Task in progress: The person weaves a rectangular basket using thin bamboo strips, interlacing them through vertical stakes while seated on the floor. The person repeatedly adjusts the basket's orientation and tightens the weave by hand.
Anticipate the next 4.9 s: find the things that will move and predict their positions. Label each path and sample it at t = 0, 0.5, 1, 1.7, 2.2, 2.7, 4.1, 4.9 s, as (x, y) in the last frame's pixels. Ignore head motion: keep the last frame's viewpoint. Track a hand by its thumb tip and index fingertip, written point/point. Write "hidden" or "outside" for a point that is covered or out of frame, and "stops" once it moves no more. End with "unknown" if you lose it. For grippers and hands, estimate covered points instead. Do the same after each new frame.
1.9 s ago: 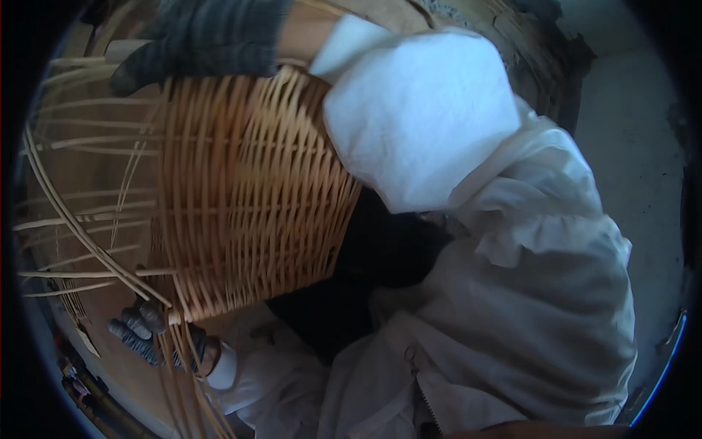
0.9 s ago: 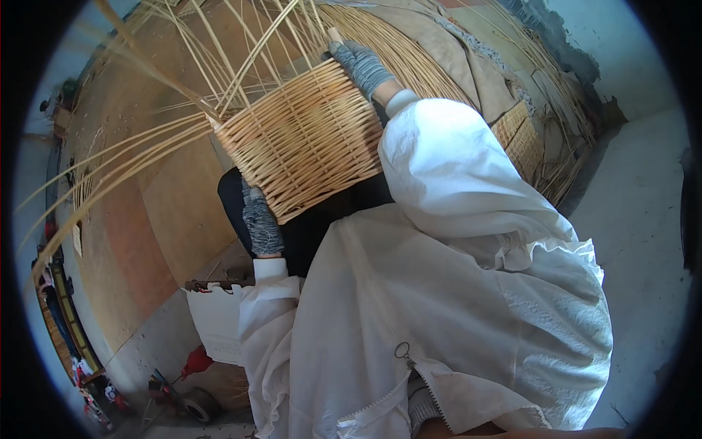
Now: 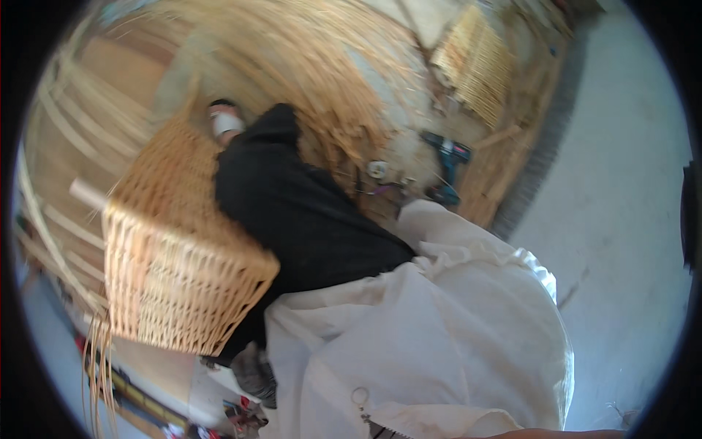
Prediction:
rectangular woven basket: (181, 247) (181, 247) (181, 247) (180, 242) (179, 267) (193, 261) (190, 259) (188, 256)
purple-handled snips: (386, 190) (407, 180) (244, 335) (213, 393) (92, 326) (341, 141) hidden hidden
left hand: (262, 352)/(251, 346) (323, 330)/(333, 308) (318, 345)/(311, 335) (247, 323)/(232, 311) (235, 344)/(218, 344) (147, 309)/(127, 307) (147, 288)/(128, 280) (151, 254)/(124, 257)
right hand: (383, 177)/(387, 174) (404, 188)/(397, 181) (285, 346)/(244, 305) (196, 358)/(191, 363) (141, 190)/(96, 156) (269, 80)/(268, 69) (112, 312)/(112, 308) (79, 188)/(75, 182)

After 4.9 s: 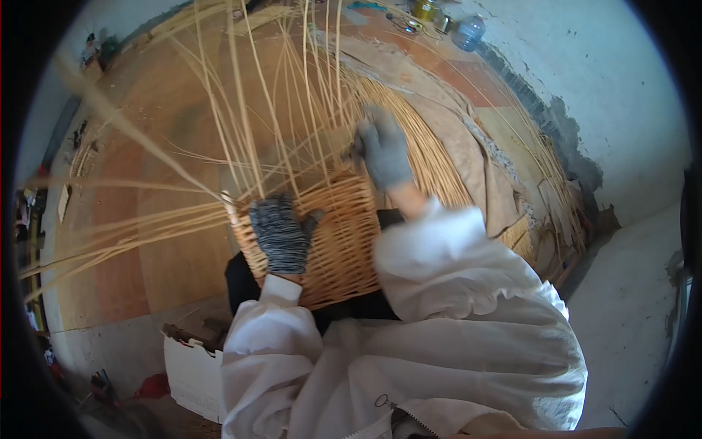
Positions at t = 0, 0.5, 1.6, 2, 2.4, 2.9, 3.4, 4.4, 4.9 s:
rectangular woven basket: (316, 239) (333, 238) (327, 236) (327, 239) (336, 238) (343, 230) (340, 233) (324, 239) (318, 243)
left hand: (328, 210)/(298, 186) (400, 205)/(374, 177) (275, 197)/(263, 187) (283, 188)/(276, 187) (273, 195)/(260, 191) (364, 206)/(343, 163) (355, 208)/(330, 186) (288, 212)/(269, 197) (282, 205)/(260, 199)
right hand: (357, 127)/(351, 120) (423, 165)/(421, 168) (346, 167)/(342, 170) (290, 121)/(289, 104) (385, 150)/(378, 150) (375, 147)/(372, 132) (427, 181)/(425, 169) (359, 193)/(347, 175) (333, 136)/(332, 142)

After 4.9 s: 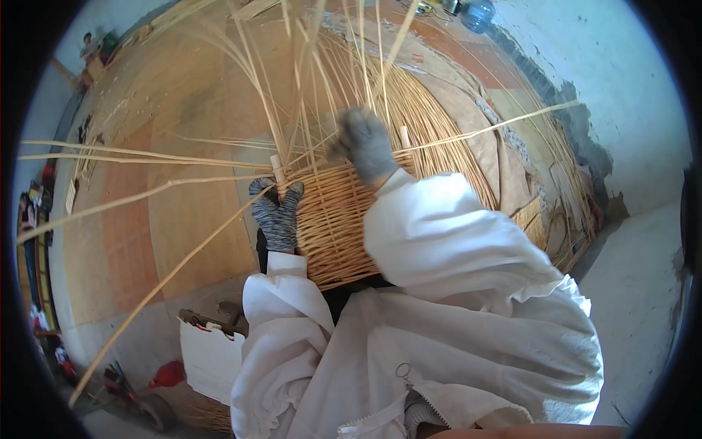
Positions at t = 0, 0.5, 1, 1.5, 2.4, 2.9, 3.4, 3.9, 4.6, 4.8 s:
rectangular woven basket: (340, 222) (348, 226) (360, 215) (359, 213) (363, 199) (367, 207) (375, 210) (359, 222) stops
left hand: (301, 187)/(279, 181) (327, 162)/(312, 160) (337, 154)/(319, 159) (386, 151)/(363, 155) (477, 161)/(466, 150) (357, 140)/(355, 135) (375, 154)/(366, 139) (302, 202)/(282, 186) (296, 182)/(288, 170) (303, 183)/(289, 169)
right hand: (351, 117)/(350, 123) (374, 141)/(366, 140) (427, 121)/(414, 104) (437, 122)/(430, 122) (412, 139)/(406, 133) (399, 148)/(399, 150) (412, 150)/(417, 147) (407, 194)/(422, 183) (260, 201)/(256, 198) (363, 141)/(355, 145)

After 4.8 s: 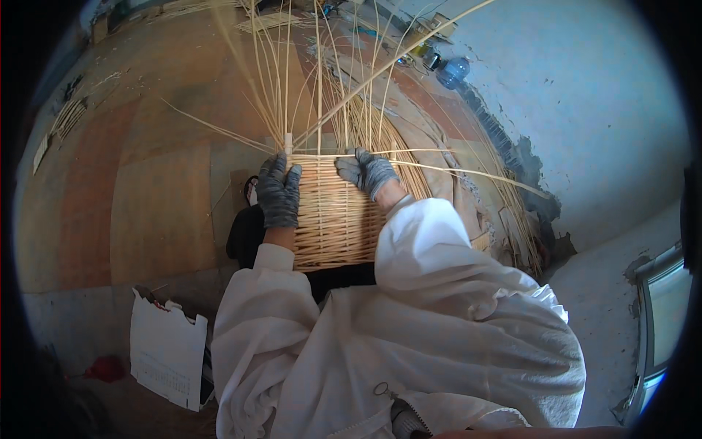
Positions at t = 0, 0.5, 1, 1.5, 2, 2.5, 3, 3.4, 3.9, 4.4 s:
left hand: (296, 168)/(286, 155) (313, 176)/(285, 157) (372, 175)/(352, 159) (293, 160)/(298, 138) (277, 173)/(286, 144) (347, 176)/(322, 149) (396, 185)/(374, 158) (298, 166)/(285, 157) (286, 163)/(274, 151) (320, 169)/(298, 153)
right hand: (352, 143)/(344, 147) (345, 131)/(345, 122) (422, 145)/(416, 143) (319, 142)/(319, 144) (363, 144)/(360, 148) (331, 102)/(335, 92) (407, 131)/(421, 127) (374, 153)/(372, 151) (338, 141)/(330, 144) (292, 107)/(298, 89)

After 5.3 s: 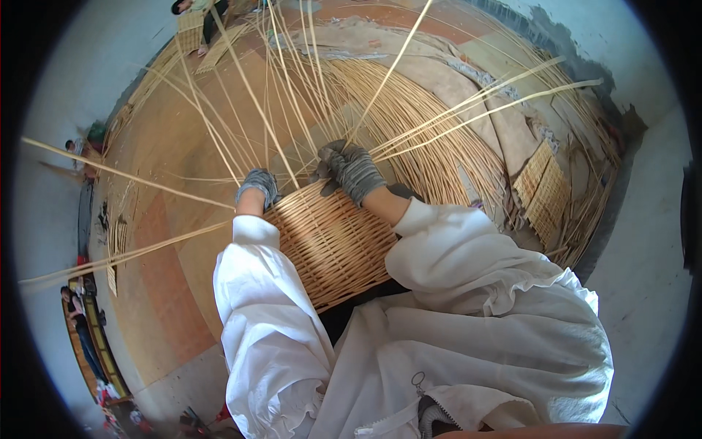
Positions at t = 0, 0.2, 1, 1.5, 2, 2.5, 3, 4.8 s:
rectangular woven basket: (329, 241) (332, 243) (319, 244) (318, 245) (318, 245) (320, 242) (329, 234) (335, 223)
left hand: (278, 190)/(267, 185) (278, 157)/(271, 150) (311, 212)/(285, 200) (275, 226)/(261, 220) (274, 227)/(259, 221) (275, 221)/(264, 218) (325, 190)/(296, 181) (322, 160)/(324, 157)
right hand: (324, 151)/(317, 155) (329, 158)/(323, 158) (378, 158)/(382, 151) (289, 177)/(287, 172) (318, 189)/(295, 181) (303, 162)/(301, 160) (309, 110)/(309, 98) (357, 154)/(356, 143)

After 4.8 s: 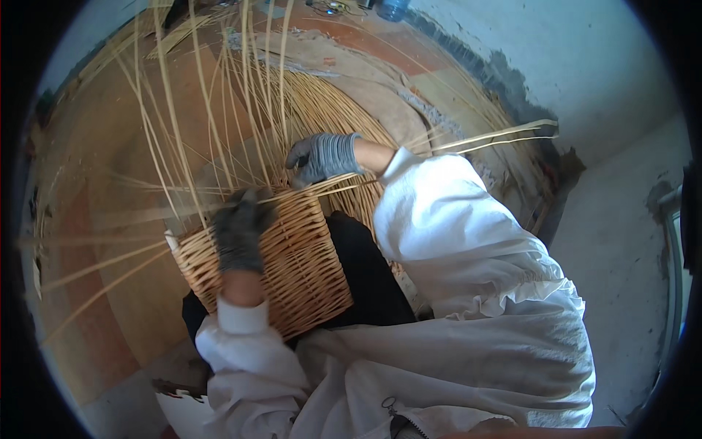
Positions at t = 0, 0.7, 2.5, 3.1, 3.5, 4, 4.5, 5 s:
rectangular woven basket: (269, 263) (257, 280) (269, 279) (220, 290) (240, 281) (247, 280) (258, 270) (254, 282)
left hand: (257, 190)/(259, 187) (176, 267)/(166, 258) (211, 252)/(195, 246) (198, 261)/(173, 245) (195, 251)/(175, 225) (242, 229)/(208, 211) (303, 206)/(275, 184) (202, 242)/(193, 219)
right hand: (296, 186)/(294, 172) (216, 247)/(208, 229) (167, 279)/(166, 269) (153, 200)/(155, 196) (268, 185)/(260, 196) (265, 127)/(258, 113) (368, 139)/(370, 133) (151, 219)/(151, 209)

